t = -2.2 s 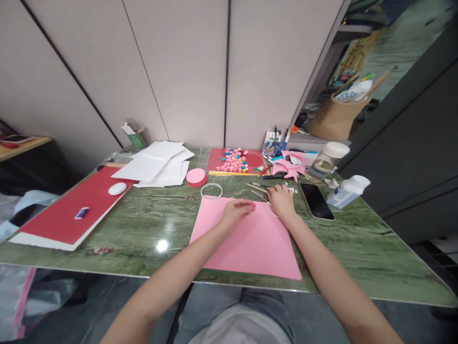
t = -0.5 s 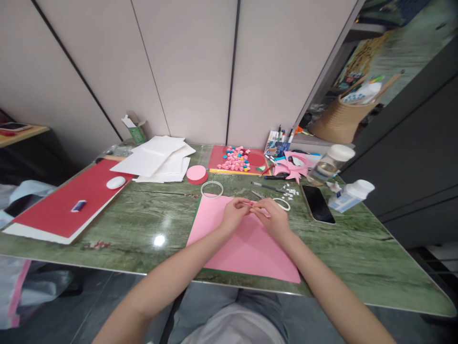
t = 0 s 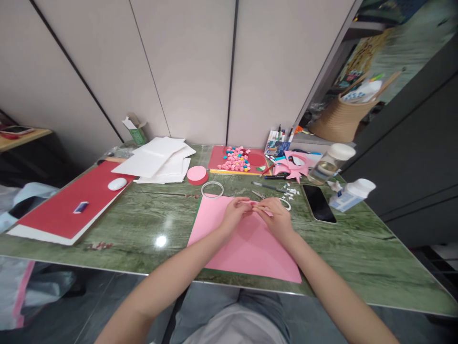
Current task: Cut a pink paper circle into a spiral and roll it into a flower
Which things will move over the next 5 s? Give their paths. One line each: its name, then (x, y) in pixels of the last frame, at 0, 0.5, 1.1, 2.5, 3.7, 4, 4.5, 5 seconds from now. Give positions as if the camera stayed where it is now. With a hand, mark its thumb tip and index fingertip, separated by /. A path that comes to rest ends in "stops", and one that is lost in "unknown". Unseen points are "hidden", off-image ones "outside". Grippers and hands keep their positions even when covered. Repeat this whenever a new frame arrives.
thin wooden stick: (265, 212) (263, 214) (262, 221) (263, 217) (267, 204) (269, 207) (269, 213) (272, 206)
right hand: (257, 210)/(256, 209) (256, 211)/(251, 207) (253, 213)/(253, 211) (257, 212)/(252, 208) (257, 207)/(264, 207) (256, 206)/(263, 206) stops

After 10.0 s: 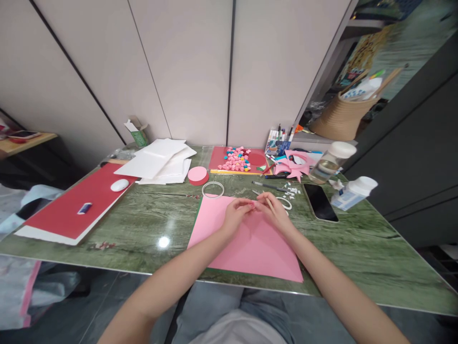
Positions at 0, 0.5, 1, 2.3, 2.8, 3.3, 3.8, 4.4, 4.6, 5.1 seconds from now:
pink paper circle: (197, 174) (197, 174) (197, 174) (197, 174) (198, 173) (229, 174) (251, 215) (250, 189) (240, 180) (238, 180)
white-handled scissors: (276, 200) (276, 200) (276, 200) (276, 200) (276, 200) (281, 199) (270, 202) (280, 192) (271, 199) (267, 201)
thin wooden stick: (271, 207) (272, 204) (277, 198) (272, 194) stops
small rolled pink paper flower: (254, 204) (241, 199) (234, 164) hidden hidden hidden hidden hidden hidden hidden
left hand: (252, 205)/(251, 203) (246, 197)/(242, 193) (239, 166)/(234, 162) unknown
right hand: (258, 204)/(259, 200) (260, 203)/(259, 199) (269, 197)/(268, 193) (278, 197)/(281, 197) (279, 200)/(282, 198) (281, 207)/(284, 207) (261, 210)/(262, 211) (266, 198)/(270, 207) (263, 201)/(265, 211) (260, 205)/(264, 213)

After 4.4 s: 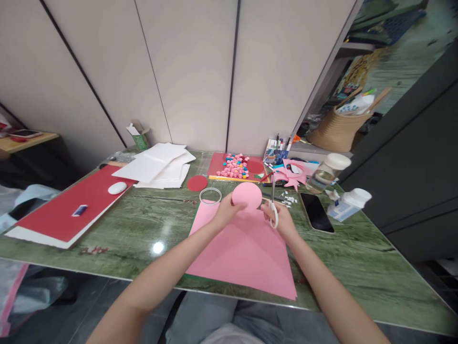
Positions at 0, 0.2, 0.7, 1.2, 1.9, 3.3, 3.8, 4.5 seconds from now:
pink paper circle: (247, 197) (237, 187) (236, 187) (237, 188) (237, 188) (240, 191) stops
white-handled scissors: (273, 203) (265, 210) (261, 211) stops
left hand: (247, 204)/(244, 193) (239, 195)/(235, 185) (238, 194)/(233, 184) (238, 195)/(234, 185) (238, 195)/(234, 185) (239, 196)/(237, 186) (237, 194)/(235, 184) (237, 196)/(237, 188)
right hand: (263, 207)/(266, 215) (259, 210)/(261, 220) (256, 213)/(261, 222) stops

